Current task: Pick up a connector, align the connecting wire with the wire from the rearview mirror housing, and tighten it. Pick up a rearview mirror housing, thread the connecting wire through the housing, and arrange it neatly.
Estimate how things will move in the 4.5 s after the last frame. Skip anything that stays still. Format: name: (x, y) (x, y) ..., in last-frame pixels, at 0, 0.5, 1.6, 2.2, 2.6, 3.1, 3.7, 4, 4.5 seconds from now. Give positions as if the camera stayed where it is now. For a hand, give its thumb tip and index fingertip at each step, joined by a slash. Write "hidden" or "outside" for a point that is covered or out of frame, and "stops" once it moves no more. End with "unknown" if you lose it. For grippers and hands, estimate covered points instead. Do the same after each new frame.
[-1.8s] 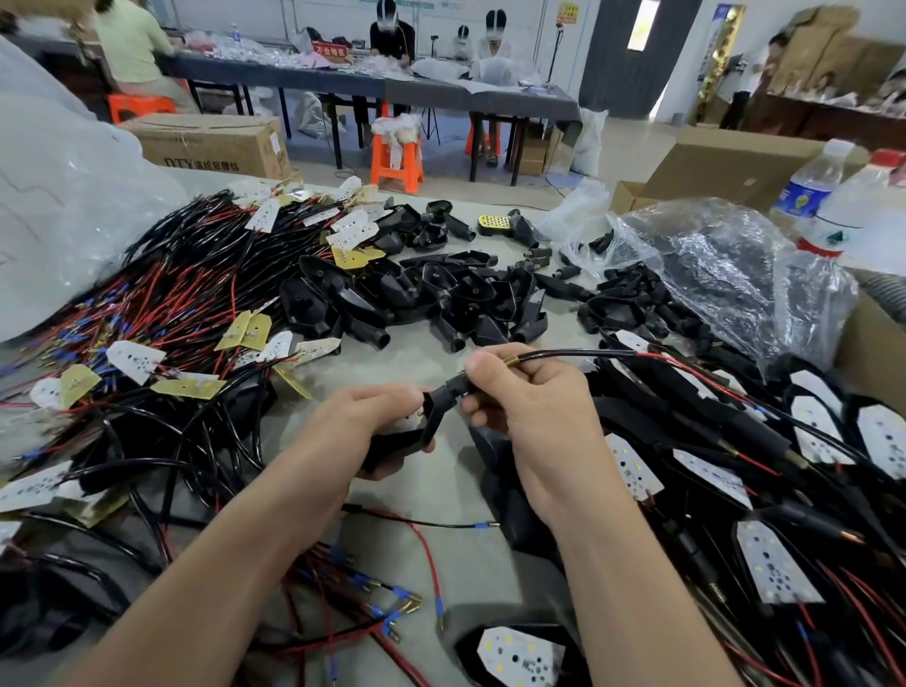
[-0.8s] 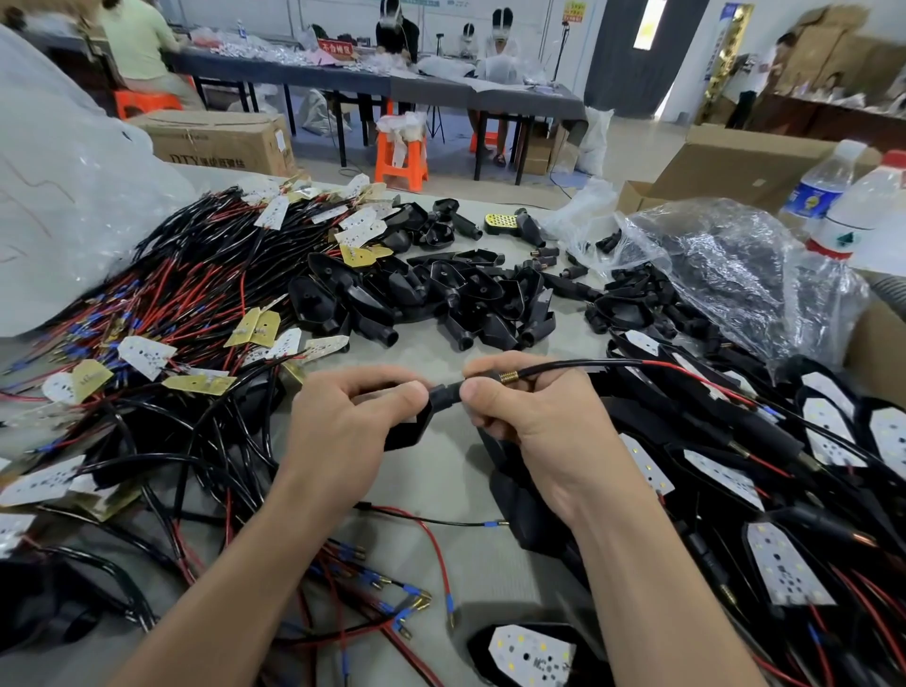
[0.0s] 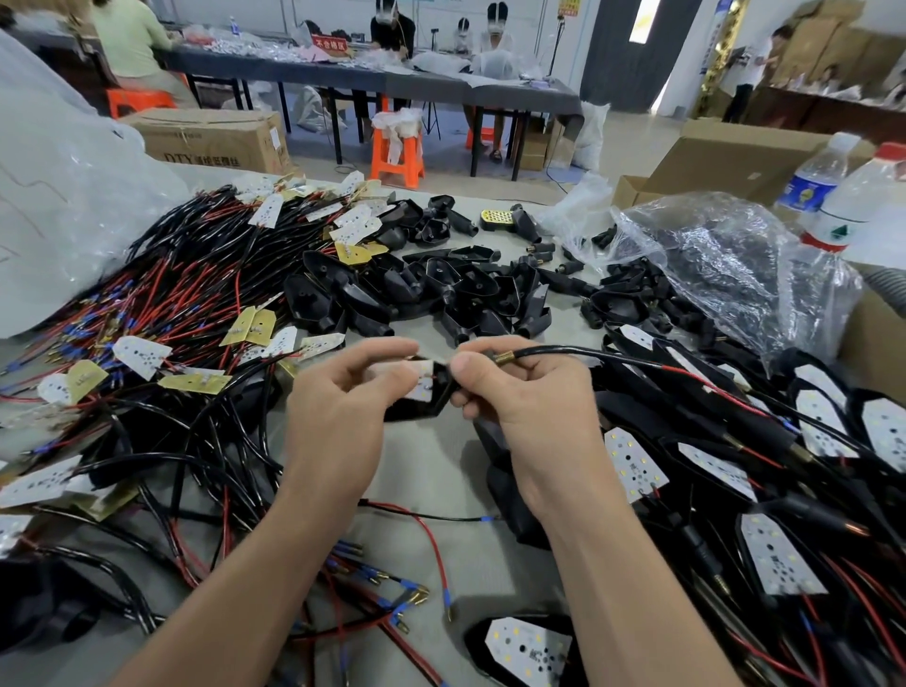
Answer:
black mirror housing with white LED board and cable: (413, 388) (430, 373) (483, 384) (499, 381) (473, 391) stops
black connector stem with brass thread: (478, 368) (501, 359) hidden hidden (521, 422) (521, 422) hidden hidden hidden
connecting wire with yellow-backed LED board: hidden hidden hidden hidden (267, 369) (367, 359) (523, 334) (553, 326) (547, 321)
left hand: (406, 364)/(419, 346) (401, 362)/(406, 360) (399, 345)/(455, 384) (306, 367)/(315, 354) (257, 379)/(253, 357) (380, 361)/(384, 343) (392, 364)/(411, 375) (386, 321)/(393, 358) (443, 325)/(429, 331)
right hand: (451, 366)/(458, 361) (483, 356)/(487, 346) (510, 405)/(503, 346) (477, 466)/(451, 426) (389, 448)/(369, 424) (365, 429)/(346, 414) (521, 333)/(505, 326) (505, 342)/(491, 364) (493, 348)/(479, 368)

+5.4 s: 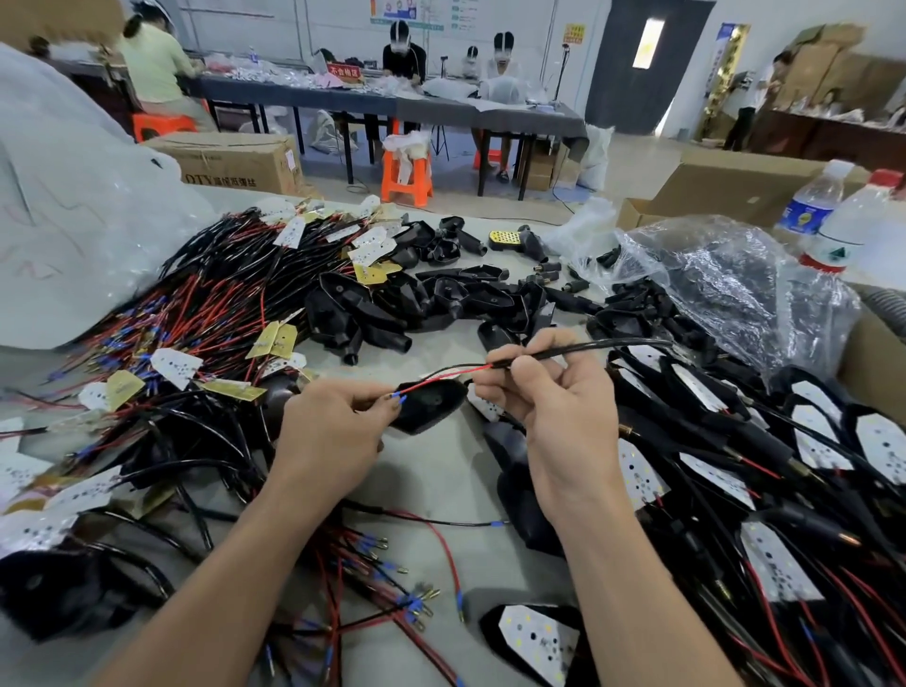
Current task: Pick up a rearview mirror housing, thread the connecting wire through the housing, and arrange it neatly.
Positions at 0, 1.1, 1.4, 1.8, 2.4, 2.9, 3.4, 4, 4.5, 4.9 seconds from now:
connecting wire with yellow-backed LED board: (559, 350) (554, 367) (555, 367) (542, 389) (548, 386) (555, 395) (560, 387) (418, 334) (482, 446) (488, 491)
black mirror housing shell: (428, 405) (429, 383) (434, 379) (439, 380) (442, 386) (450, 385) (453, 396) (508, 341) (563, 364) (492, 406)
left hand: (394, 391)/(413, 402) (377, 374)/(389, 367) (382, 371)/(393, 364) (393, 385)/(412, 370) (402, 389)/(415, 377) (402, 389)/(411, 374) (405, 390)/(423, 382) (325, 354)/(336, 352) (319, 390)/(344, 378) (473, 395)/(479, 365)
right hand: (514, 364)/(529, 348) (507, 392)/(514, 373) (498, 381)/(495, 373) (471, 385)/(457, 367) (469, 390)/(455, 353) (458, 391)/(453, 382) (466, 405)/(439, 377) (534, 346)/(530, 320) (583, 329)/(542, 332) (481, 352)/(486, 349)

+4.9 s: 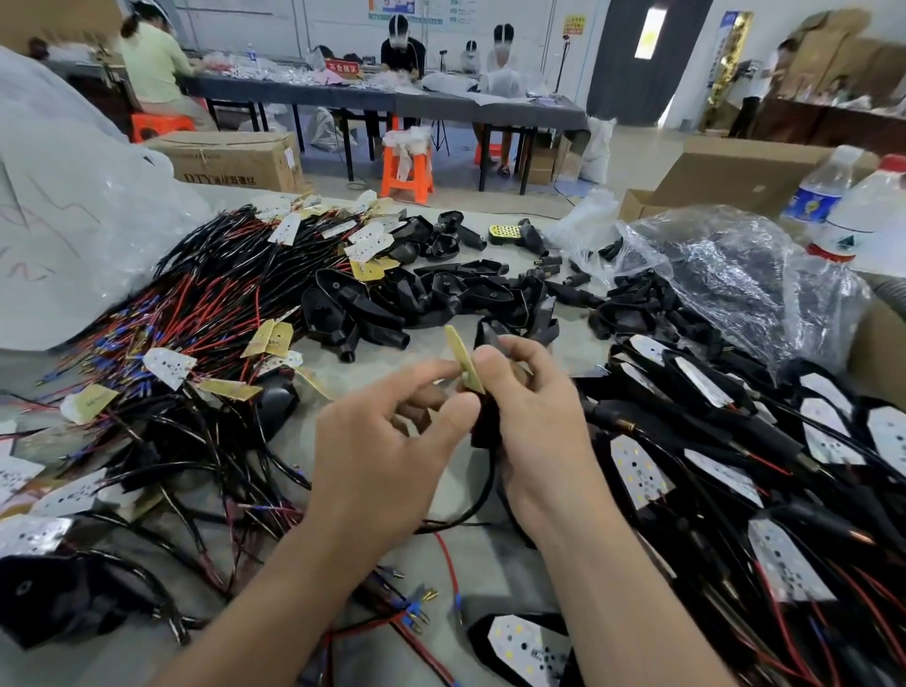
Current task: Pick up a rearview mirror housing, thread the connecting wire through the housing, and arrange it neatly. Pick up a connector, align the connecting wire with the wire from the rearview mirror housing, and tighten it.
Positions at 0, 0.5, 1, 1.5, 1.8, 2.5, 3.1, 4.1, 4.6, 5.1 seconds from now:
connecting wire with yellow-backed LED board: (486, 492) (470, 499) (470, 503) (473, 490) (485, 463) (397, 489) (381, 461) (407, 439) (400, 446) (405, 452)
black mirror housing shell: (487, 404) (475, 410) (478, 400) (517, 382) (580, 368) (511, 531) (504, 575) stops
left hand: (468, 393)/(474, 362) (447, 399)/(465, 389) (473, 405)/(462, 414) (457, 400)/(459, 380) (459, 459)/(454, 489) (370, 383)/(363, 407) (378, 356)/(406, 380) (359, 359)/(380, 369) (404, 389)/(415, 374) (407, 393)/(408, 384)
right hand: (478, 348)/(482, 345) (472, 355)/(444, 356) (484, 352)/(451, 359) (513, 355)/(507, 346) (579, 345)/(582, 334) (490, 437)/(492, 435) (385, 481)/(377, 471) (436, 439)/(426, 441) (583, 307)/(586, 317) (583, 339)/(602, 338)

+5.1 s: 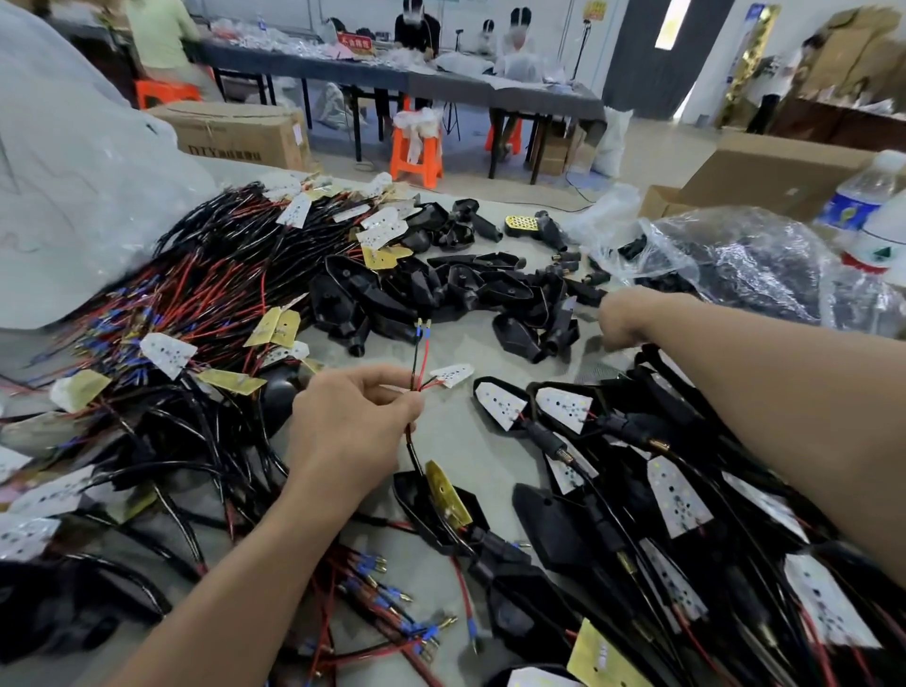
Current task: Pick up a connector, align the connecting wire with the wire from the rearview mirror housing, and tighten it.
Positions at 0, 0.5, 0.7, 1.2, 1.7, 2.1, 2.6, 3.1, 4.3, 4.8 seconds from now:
connecting wire with yellow-backed LED board: (415, 458) (417, 459) (418, 460) (416, 431) (436, 438) (438, 435) (439, 434) (426, 431) stops
black connector stem with brass thread: hidden hidden hidden (505, 326) (533, 367) (534, 367) (534, 366) (526, 370) stops
left hand: (419, 394)/(421, 385) (424, 401)/(429, 389) (426, 399)/(432, 391) (426, 400)/(446, 374) (449, 416)/(464, 408) (450, 420)/(464, 414) (449, 425)/(464, 417) (432, 413)/(448, 408) (429, 418)/(447, 410) (423, 406)/(443, 405)
right hand: (602, 341)/(621, 342) (625, 329)/(633, 336) (618, 335)/(629, 340) (507, 331)/(496, 289) (533, 367)/(536, 341) (536, 371)/(542, 334) (532, 371)/(541, 334) (524, 378)/(529, 339) (525, 380)/(529, 341) (527, 387)/(529, 348)

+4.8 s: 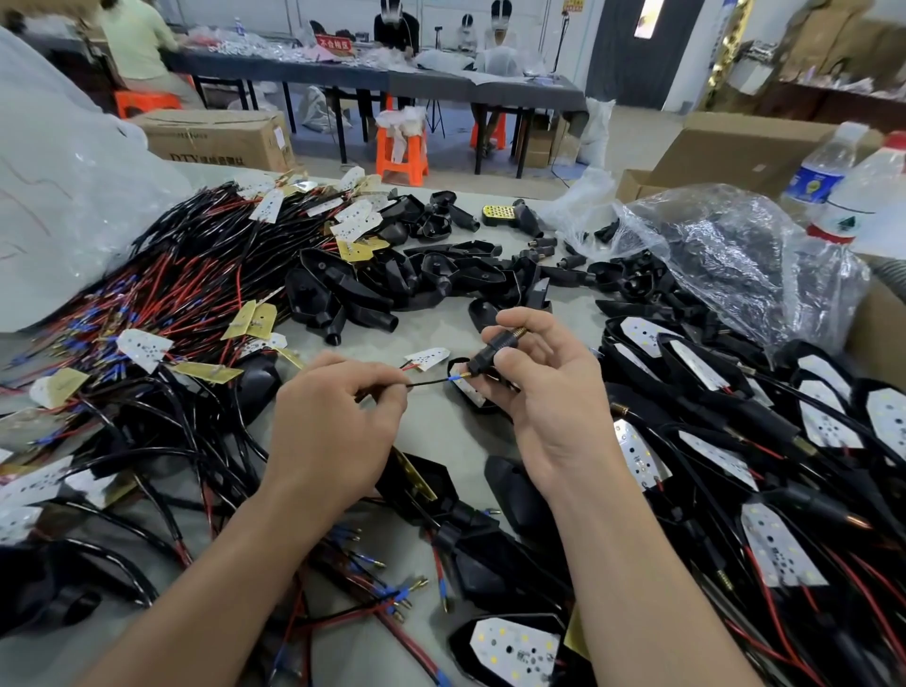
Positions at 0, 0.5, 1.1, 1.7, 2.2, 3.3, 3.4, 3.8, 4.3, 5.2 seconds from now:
connecting wire with yellow-backed LED board: (396, 404) (386, 400) (398, 420) (415, 428) (414, 434) (434, 433) (434, 433) (431, 432) (431, 433) (418, 438)
black connector stem with brass thread: (493, 351) (491, 352) (481, 347) (467, 368) (463, 375) (479, 365) (479, 366) (479, 370) (473, 363) (450, 380)
left hand: (395, 386)/(413, 383) (406, 372)/(417, 365) (414, 395)/(421, 394) (408, 356)/(407, 350) (374, 375)/(360, 396) (415, 403)/(407, 433) (412, 398)/(408, 429) (412, 395)/(406, 421) (426, 404)/(424, 425) (419, 399)/(428, 409)
right hand: (494, 363)/(492, 323) (493, 359)/(494, 328) (476, 347)/(486, 331) (490, 337)/(455, 353) (489, 344)/(456, 361) (504, 334)/(474, 350) (501, 337)/(474, 351) (499, 337)/(470, 353) (492, 334)/(467, 350) (470, 351)/(443, 365)

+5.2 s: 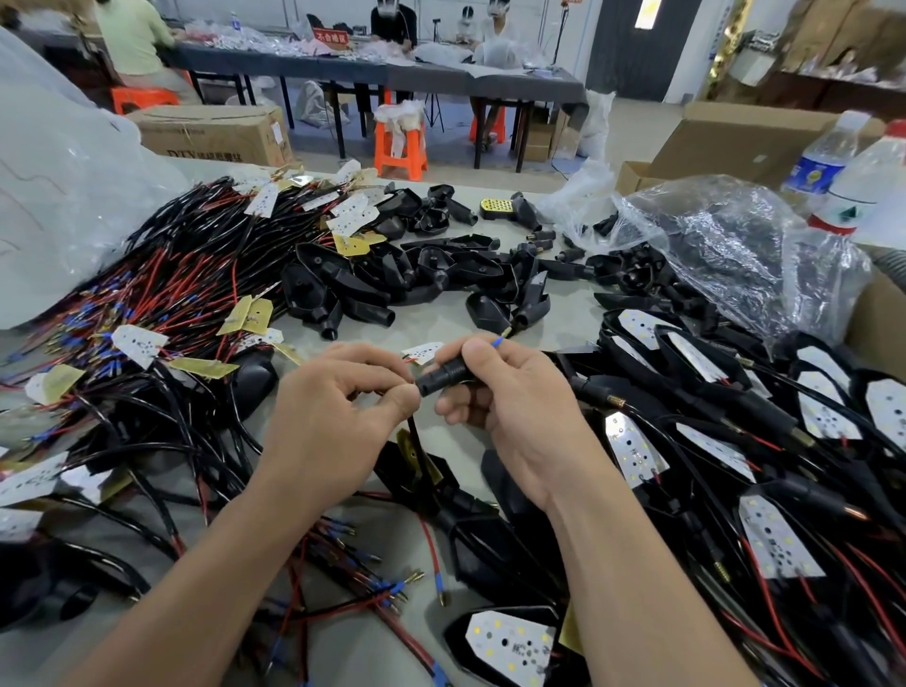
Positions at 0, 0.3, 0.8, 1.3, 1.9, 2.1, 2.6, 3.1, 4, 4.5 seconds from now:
connecting wire with yellow-backed LED board: (415, 432) (424, 428) (421, 427) (419, 429) (423, 436) (412, 445) (469, 293) (445, 283) (582, 326) (578, 337)
black mirror housing shell: (484, 555) (484, 555) (484, 555) (484, 555) (484, 555) (484, 555) (492, 539) (369, 458) (379, 379) (380, 392)
black connector stem with brass thread: (446, 374) (465, 363) (461, 363) (449, 365) (451, 366) (436, 368) (450, 349) (411, 340) (477, 358) (467, 359)
left hand: (415, 393)/(424, 403) (401, 375)/(401, 363) (407, 380)/(414, 369) (416, 381)/(416, 371) (440, 387)/(435, 366) (450, 377)/(451, 385) (454, 364)/(487, 388) (409, 346)/(440, 385) (425, 398)/(424, 361) (406, 382)/(419, 365)
right hand: (466, 345)/(439, 359) (486, 335)/(461, 345) (485, 333)/(470, 347) (471, 336)/(450, 348) (465, 334)/(435, 341) (463, 316)/(426, 326) (503, 127)/(477, 157) (493, 212)/(463, 258) (508, 329)/(490, 355) (485, 347)/(472, 337)

